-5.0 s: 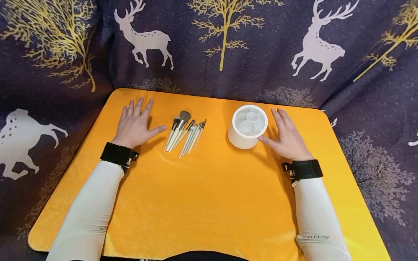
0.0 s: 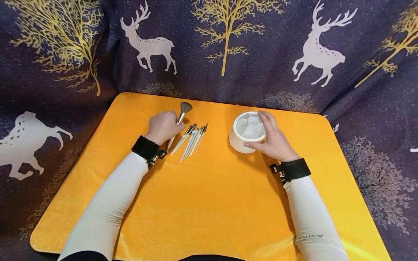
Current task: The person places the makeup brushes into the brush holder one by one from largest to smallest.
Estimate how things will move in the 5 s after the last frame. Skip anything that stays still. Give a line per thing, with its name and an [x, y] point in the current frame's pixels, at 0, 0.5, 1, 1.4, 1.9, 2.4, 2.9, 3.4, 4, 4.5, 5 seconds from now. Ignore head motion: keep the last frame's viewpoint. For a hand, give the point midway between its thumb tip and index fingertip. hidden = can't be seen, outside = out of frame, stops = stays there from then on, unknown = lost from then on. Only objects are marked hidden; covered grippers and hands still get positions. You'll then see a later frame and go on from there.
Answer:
large fluffy powder brush: [178, 125] [182, 116] [192, 109] [199, 105] [207, 102] [217, 100] [226, 99] [233, 97] [243, 95] [245, 92] [248, 92]
left hand: [177, 125] [182, 114] [191, 107] [198, 104] [207, 101] [217, 100] [226, 100] [233, 99] [242, 97] [245, 93] [248, 95]

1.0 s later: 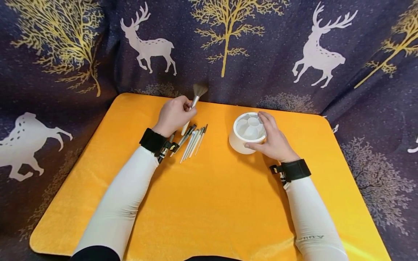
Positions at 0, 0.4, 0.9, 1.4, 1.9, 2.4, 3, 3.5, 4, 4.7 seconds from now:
large fluffy powder brush: [192, 109] [199, 106] [207, 103] [216, 101] [225, 100] [233, 98] [242, 96] [245, 93] [248, 94] [251, 104]
left hand: [191, 108] [198, 105] [207, 102] [217, 101] [226, 101] [233, 100] [242, 98] [245, 95] [248, 96] [251, 106]

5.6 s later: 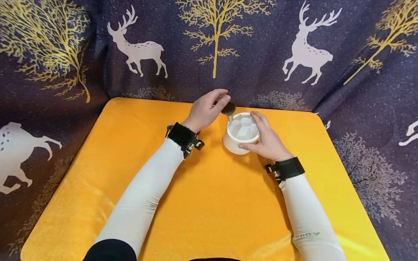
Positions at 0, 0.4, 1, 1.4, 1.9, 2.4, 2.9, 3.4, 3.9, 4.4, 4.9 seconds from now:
left hand: [227, 94] [209, 95] [190, 102] [185, 106] [175, 112] [169, 120] [166, 133] stops

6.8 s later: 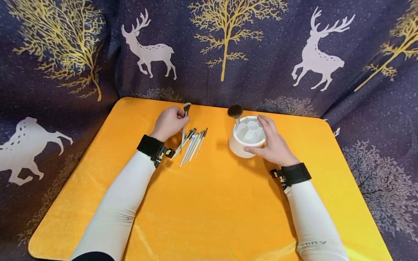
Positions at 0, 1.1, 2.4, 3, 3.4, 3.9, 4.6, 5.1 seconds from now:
medium angled makeup brush: [185, 125] [199, 115] [216, 105] [222, 98] [227, 94] [234, 95] [241, 98] [246, 105]
left hand: [184, 118] [199, 108] [217, 98] [223, 92] [227, 90] [234, 89] [240, 94] [247, 101]

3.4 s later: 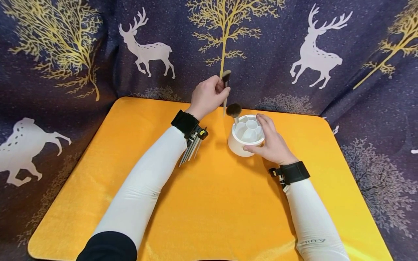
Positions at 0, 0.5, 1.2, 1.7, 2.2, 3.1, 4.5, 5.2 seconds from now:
medium angled makeup brush: [225, 93] [233, 93] [239, 97] [246, 103] [246, 108] [246, 118] stops
left hand: [225, 88] [232, 87] [239, 93] [246, 99] [251, 104] [237, 101] [197, 109] [187, 112]

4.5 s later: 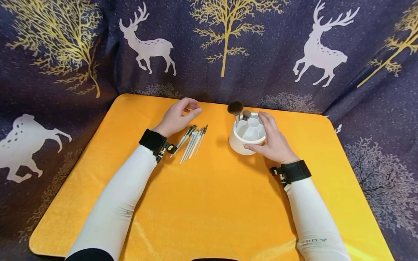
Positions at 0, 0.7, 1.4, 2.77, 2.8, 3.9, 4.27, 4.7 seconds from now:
left hand: [198, 107] [188, 110] [182, 116] [186, 139] [185, 140] [186, 141] [183, 141] [184, 135]

